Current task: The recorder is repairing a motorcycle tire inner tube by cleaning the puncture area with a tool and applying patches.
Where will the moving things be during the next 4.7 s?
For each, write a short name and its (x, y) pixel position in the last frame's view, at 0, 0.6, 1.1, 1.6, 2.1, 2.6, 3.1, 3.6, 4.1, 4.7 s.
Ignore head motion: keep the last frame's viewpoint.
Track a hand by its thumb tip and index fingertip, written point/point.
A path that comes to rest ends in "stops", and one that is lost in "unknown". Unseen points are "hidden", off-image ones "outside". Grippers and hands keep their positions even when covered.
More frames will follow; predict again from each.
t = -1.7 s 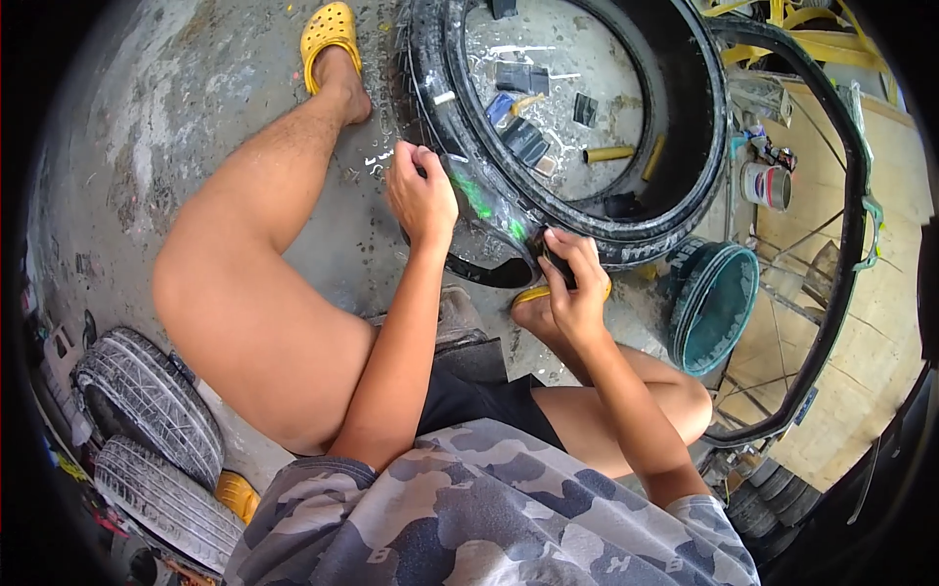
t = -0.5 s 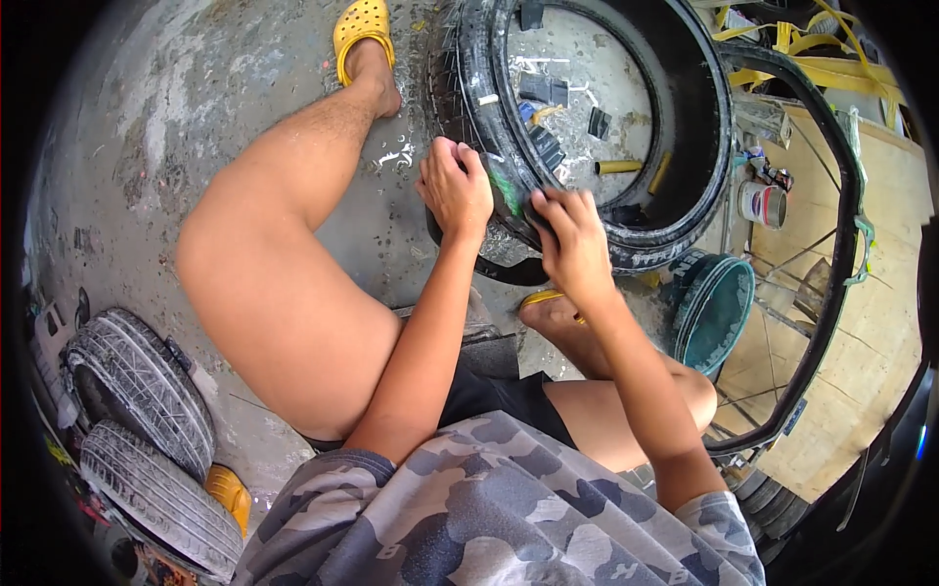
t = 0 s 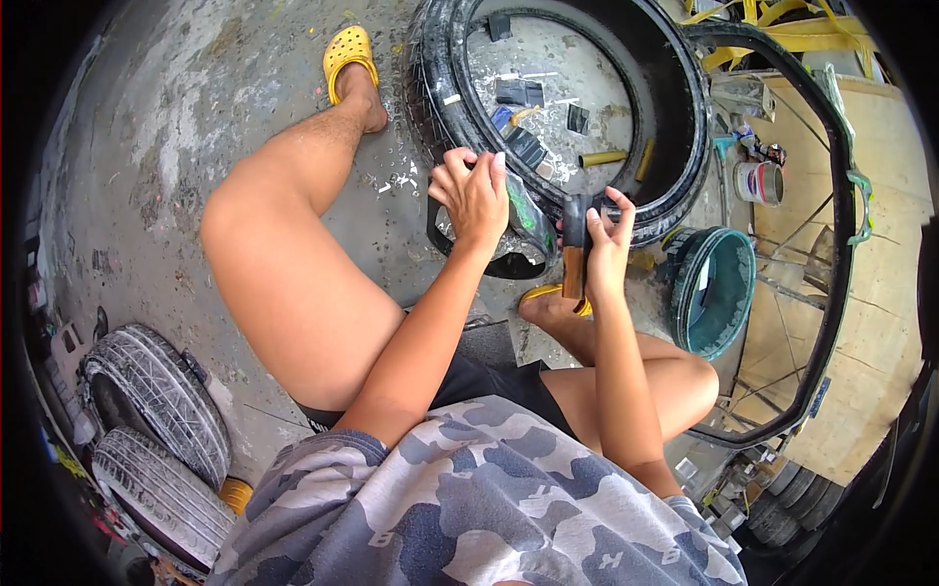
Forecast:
gray and black plastic cover with green patches: (514, 223) (511, 225) (514, 224) (517, 226) (518, 227) (514, 227) (508, 221) (485, 212) (493, 224) (493, 226)
sanding block wrapped in black sandpaper: (575, 242) (555, 217) (558, 254) (557, 213) (563, 256) (571, 219) hidden hidden hidden hidden
small white stick: (452, 100) (452, 100) (452, 100) (452, 100) (452, 100) (452, 100) (452, 100) (445, 98) (537, 206) (522, 195)
left hand: (501, 158)/(491, 160) (507, 156)/(493, 176) (511, 160)/(498, 177) (510, 160)/(497, 176) (515, 162)/(500, 176) (509, 157)/(495, 167) (504, 154)/(490, 162) (437, 97)/(433, 88) (512, 197)/(516, 186) (491, 187)/(502, 181)
right hand: (591, 209)/(601, 190) (553, 220)/(555, 195) (557, 246)/(559, 223) (555, 218)/(558, 196) (560, 246)/(562, 221) (566, 223)/(569, 197) (504, 276)/(507, 211) (496, 266)/(503, 204) (485, 256)/(490, 202) (481, 257)/(489, 199)

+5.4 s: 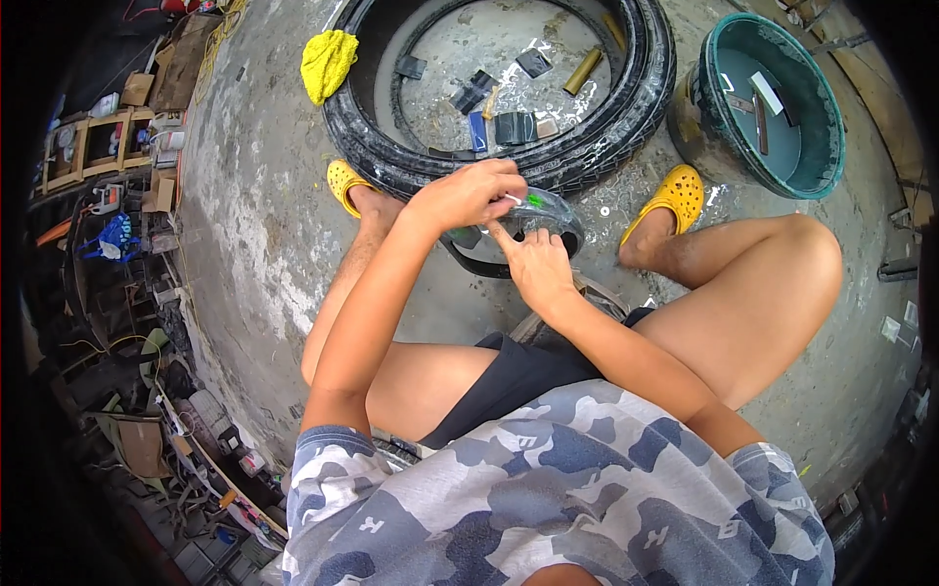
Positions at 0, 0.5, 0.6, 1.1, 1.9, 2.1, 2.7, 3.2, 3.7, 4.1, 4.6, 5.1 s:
sanding block wrapped in black sandpaper: hidden hidden hidden hidden hidden hidden hidden hidden (522, 175) (519, 170) (564, 206) (545, 170)
small white stick: (514, 199) (515, 195) (484, 183) (451, 183) (405, 183) stops
left hand: (511, 204)/(517, 194) (504, 198)/(510, 187) (486, 188)/(490, 179) (493, 199)/(495, 190) (410, 179)/(408, 170) (454, 198)/(469, 178) (464, 215)/(479, 193) (460, 189)/(460, 189) (476, 175)/(476, 179) (482, 176)/(483, 181) (489, 174)/(489, 184) (497, 168)/(498, 181)
right hand: (524, 252)/(487, 212) (524, 251)/(483, 208) (523, 251)/(482, 209) (524, 250)/(483, 208) (524, 250)/(482, 207) (525, 249)/(484, 205) (523, 249)/(482, 207) (538, 252)/(496, 208) (525, 179)/(509, 155) (527, 178)/(505, 153) (557, 199)/(545, 171) (544, 174)/(536, 145)

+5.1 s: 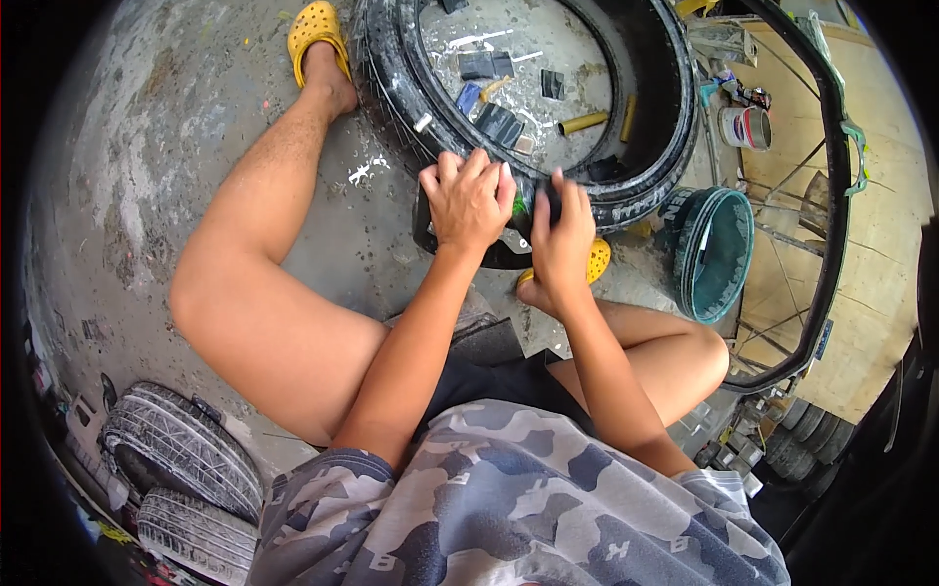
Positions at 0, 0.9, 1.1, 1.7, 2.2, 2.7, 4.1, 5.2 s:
gray and black plastic cover with green patches: (511, 220) (508, 217) (500, 209) (501, 210) (509, 213) (484, 210) (506, 220) (495, 209)
sanding block wrapped in black sandpaper: (550, 202) (542, 245) (530, 199) (533, 173) (538, 253) (514, 180) hidden (521, 205)
left hand: (505, 168)/(492, 178) (499, 171)/(488, 182) (495, 171)/(483, 180) (498, 173)/(485, 182) (498, 174)/(485, 183) (500, 172)/(488, 182) (484, 171)/(472, 183) (495, 166)/(482, 175)
right hand: (544, 204)/(559, 177) (531, 226)/(547, 203) (527, 203)/(543, 182) (531, 185)/(547, 165) (532, 234)/(544, 213) (536, 196)/(550, 173) (677, 233)/(668, 228) (514, 203)/(540, 183)

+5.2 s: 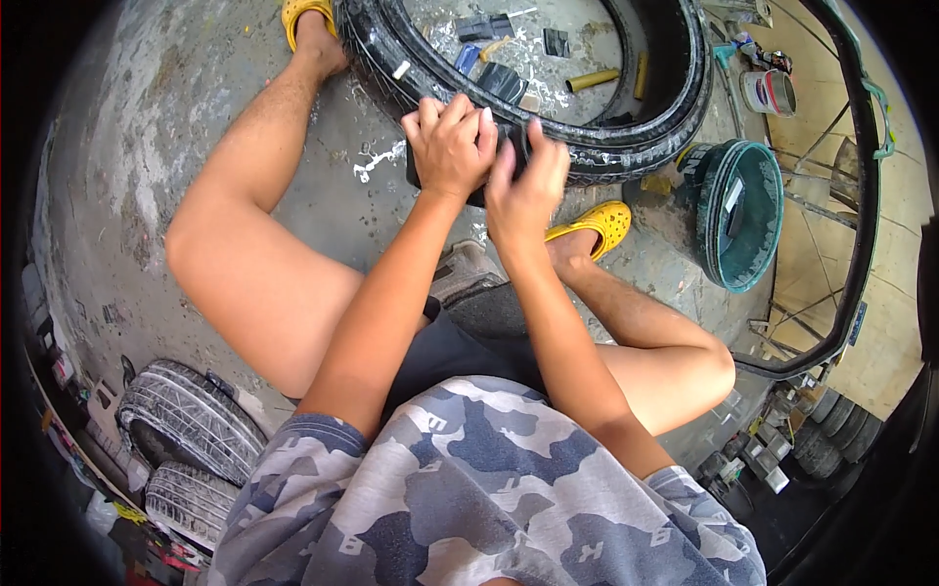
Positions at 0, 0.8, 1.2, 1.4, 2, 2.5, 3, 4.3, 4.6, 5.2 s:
gray and black plastic cover with green patches: (493, 158) (498, 156) (503, 168) (490, 160) (496, 159) (504, 170) (507, 159) (515, 159) (516, 154) (523, 155)
sanding block wrapped in black sandpaper: (516, 149) (524, 161) (531, 213) (523, 121) (525, 153) (540, 208) (596, 204) (570, 141) (572, 136) (585, 185)
left hand: (489, 113)/(477, 124) (490, 117)/(477, 130) (492, 119)/(481, 131) (489, 119)/(477, 130) (492, 118)/(479, 130) (494, 125)/(482, 135) (486, 100)/(475, 116) (495, 94)/(488, 117) stops
right hand: (510, 148)/(536, 126) (517, 165)/(540, 139) (521, 195)/(540, 170) (515, 137)/(535, 110) (518, 149)/(540, 122) (535, 196)/(548, 167) (606, 175)/(617, 151) (555, 136)/(565, 116) (557, 131)/(566, 114) (567, 169)/(571, 148)

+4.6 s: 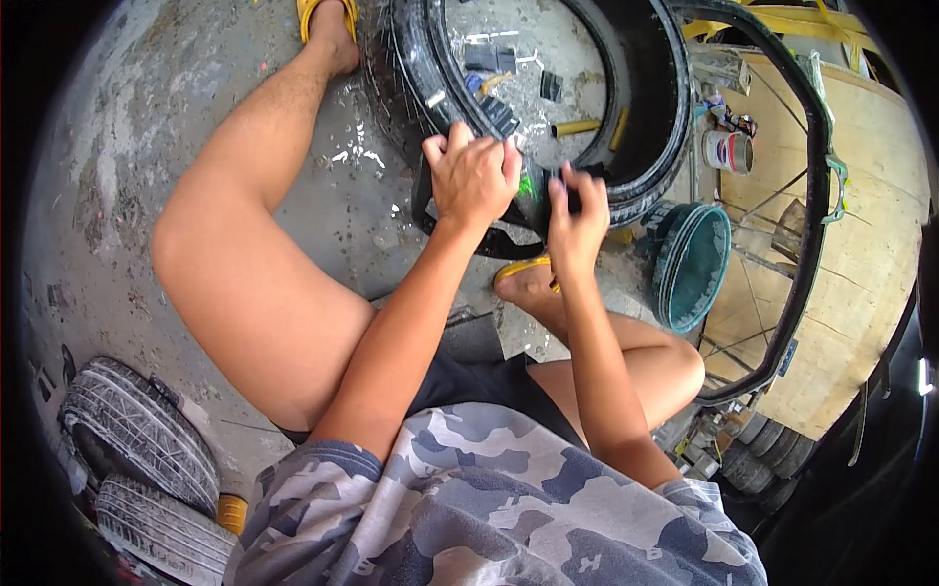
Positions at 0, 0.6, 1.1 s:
sanding block wrapped in black sandpaper: (568, 192) (572, 238) (567, 217)
right hand: (556, 185)/(566, 171) (558, 220)/(566, 202) (556, 211)/(562, 192)

